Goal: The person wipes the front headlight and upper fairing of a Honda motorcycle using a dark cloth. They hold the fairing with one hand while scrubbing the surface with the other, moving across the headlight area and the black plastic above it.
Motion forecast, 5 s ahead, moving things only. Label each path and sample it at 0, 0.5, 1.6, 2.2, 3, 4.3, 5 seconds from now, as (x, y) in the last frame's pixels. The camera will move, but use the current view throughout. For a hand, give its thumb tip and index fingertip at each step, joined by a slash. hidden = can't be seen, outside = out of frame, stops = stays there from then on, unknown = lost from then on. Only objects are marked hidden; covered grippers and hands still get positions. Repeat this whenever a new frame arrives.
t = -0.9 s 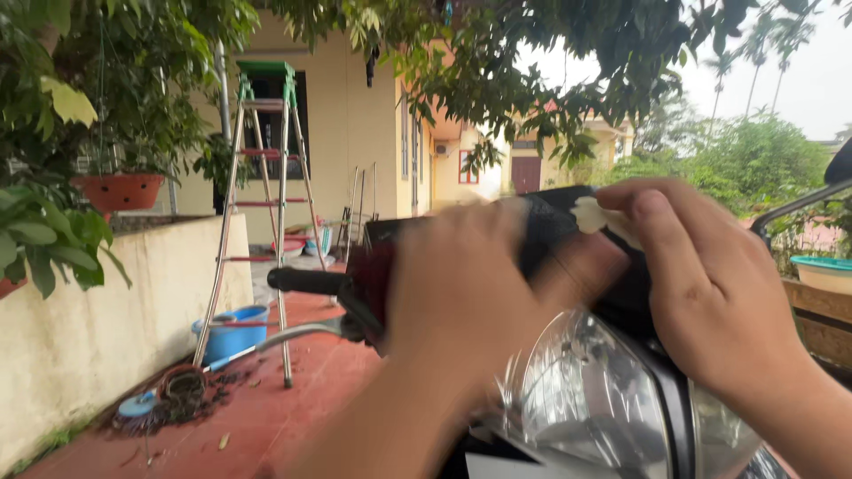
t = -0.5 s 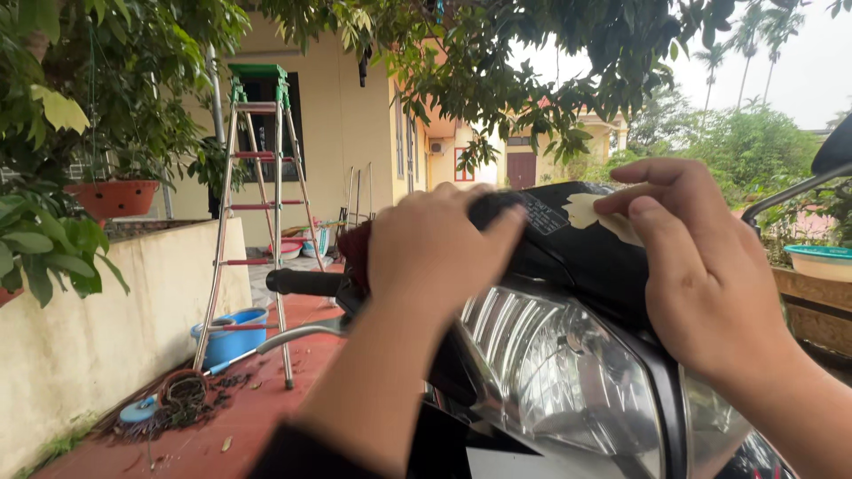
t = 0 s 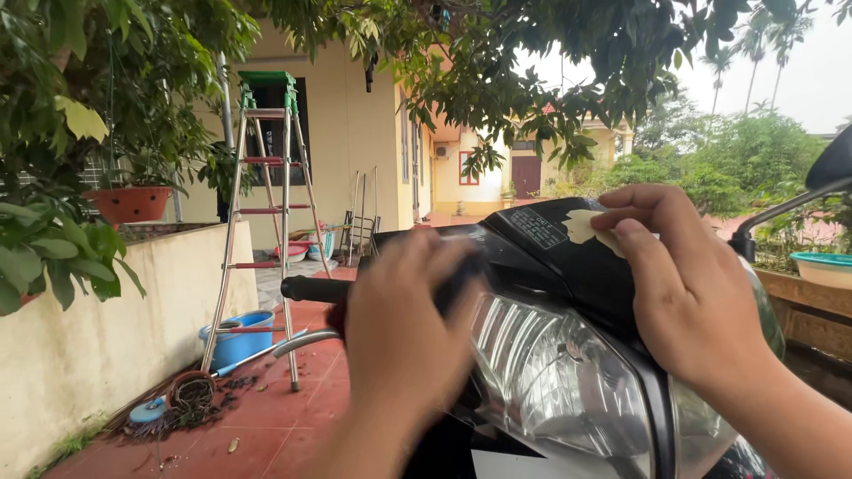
dark cloth: (433, 290) (436, 330) (401, 267) (417, 288) (378, 283) (531, 297) (480, 259)
left hand: (482, 292)/(470, 254) (465, 333)/(448, 271) (422, 242)/(423, 249) (451, 280)/(409, 248) (400, 271)/(381, 261) (561, 321)/(521, 271) (513, 295)/(492, 228)
right hand: (640, 231)/(609, 214) (635, 230)/(599, 231) (637, 219)/(593, 251) (635, 220)/(588, 248) (631, 223)/(588, 252) (634, 224)/(589, 262) (630, 221)/(587, 262)

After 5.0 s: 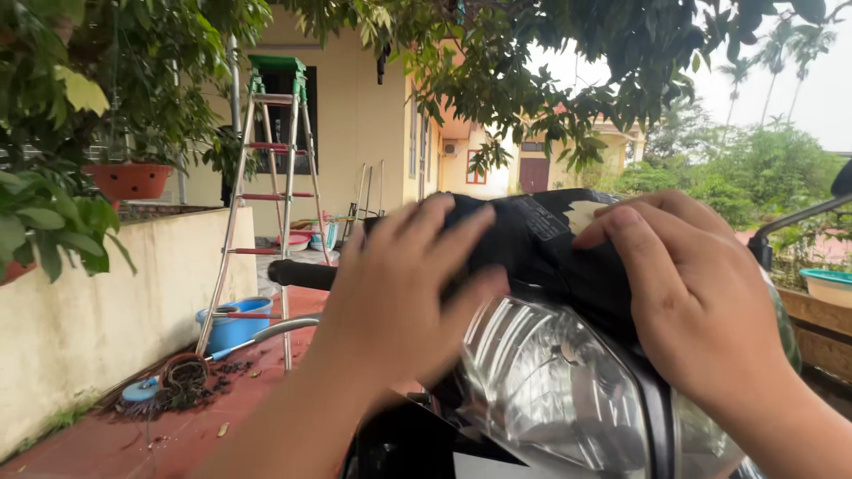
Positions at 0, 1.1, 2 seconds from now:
dark cloth: (473, 246) (424, 210) (393, 209)
left hand: (504, 285)/(488, 215) (466, 228)/(456, 204) (424, 242)/(418, 213)
right hand: (632, 213)/(584, 256) (678, 197)/(658, 177) (659, 201)/(639, 190)

